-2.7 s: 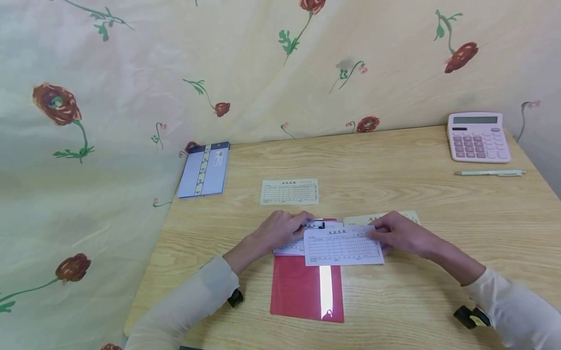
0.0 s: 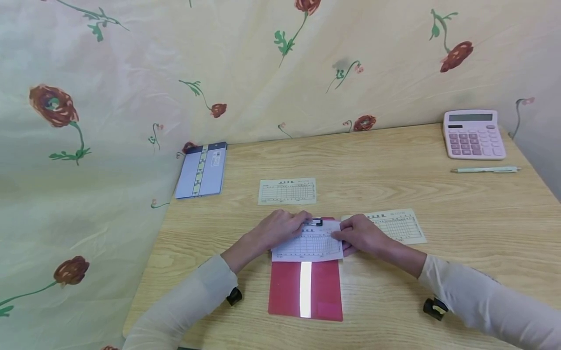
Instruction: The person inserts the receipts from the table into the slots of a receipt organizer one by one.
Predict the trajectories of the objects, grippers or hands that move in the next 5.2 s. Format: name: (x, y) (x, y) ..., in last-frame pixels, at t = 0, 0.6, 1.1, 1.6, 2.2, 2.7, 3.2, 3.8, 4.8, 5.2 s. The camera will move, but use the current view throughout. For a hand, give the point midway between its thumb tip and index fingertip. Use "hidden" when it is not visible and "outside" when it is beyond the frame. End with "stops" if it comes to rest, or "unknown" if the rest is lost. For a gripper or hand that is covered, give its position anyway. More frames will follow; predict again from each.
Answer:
right hand: (341, 238) (340, 237) (341, 237) (341, 236) (340, 235) (341, 234) (356, 207) (389, 195) (418, 213) (418, 215)

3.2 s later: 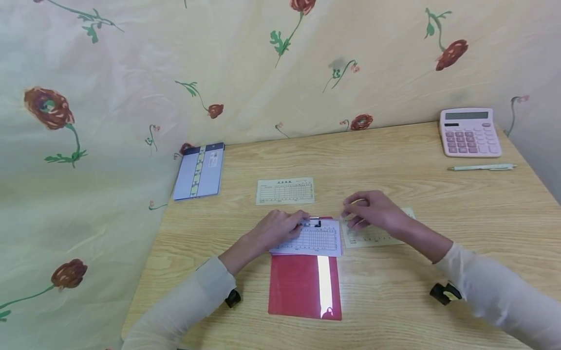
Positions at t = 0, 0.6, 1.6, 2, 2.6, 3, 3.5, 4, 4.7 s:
pale yellow receipt: (377, 233) (377, 233) (377, 233) (377, 233) (380, 224) (377, 222) (376, 221) (373, 220) (378, 209)
right hand: (354, 206) (386, 193) (416, 211) (416, 213) (416, 214) (416, 215) (417, 215) (414, 214) (415, 197)

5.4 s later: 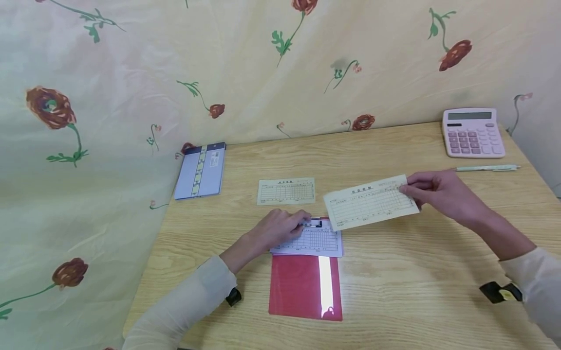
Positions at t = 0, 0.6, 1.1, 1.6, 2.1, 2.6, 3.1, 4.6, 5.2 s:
pale yellow receipt: (371, 202) (353, 239) (341, 257) (334, 262) (319, 255) (312, 247) (311, 247) (307, 239) (305, 238)
right hand: (413, 191) (384, 220) (369, 235) (361, 239) (350, 238) (347, 235) stops

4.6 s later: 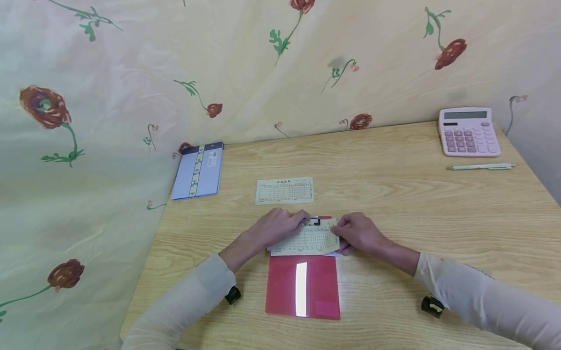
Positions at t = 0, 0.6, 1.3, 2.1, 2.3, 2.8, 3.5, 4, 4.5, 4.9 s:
right hand: (342, 234) (341, 233) (342, 235) (336, 191) (328, 185) (318, 181) (317, 182) (318, 180) (312, 181) (311, 182)

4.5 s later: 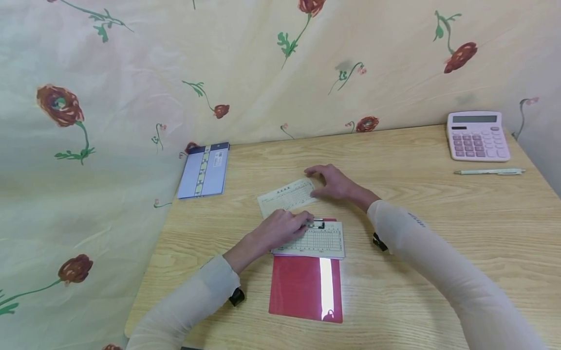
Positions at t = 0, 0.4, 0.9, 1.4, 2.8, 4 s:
pale yellow receipt: (288, 197) (287, 196) (286, 195) (287, 182) (334, 222) (337, 249)
right hand: (317, 182) (317, 184) (318, 187) (322, 181) (372, 216) (369, 233)

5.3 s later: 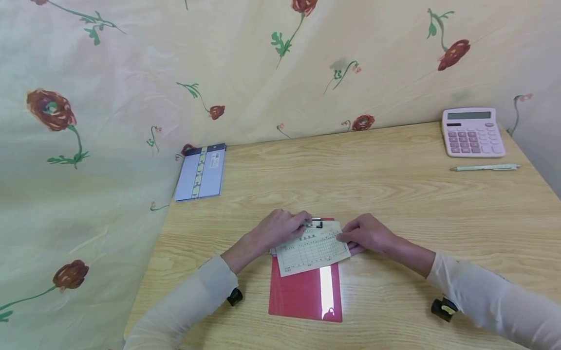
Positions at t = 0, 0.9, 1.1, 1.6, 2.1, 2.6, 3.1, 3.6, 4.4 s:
pale yellow receipt: (313, 251) (311, 247) (310, 245) (310, 239) stops

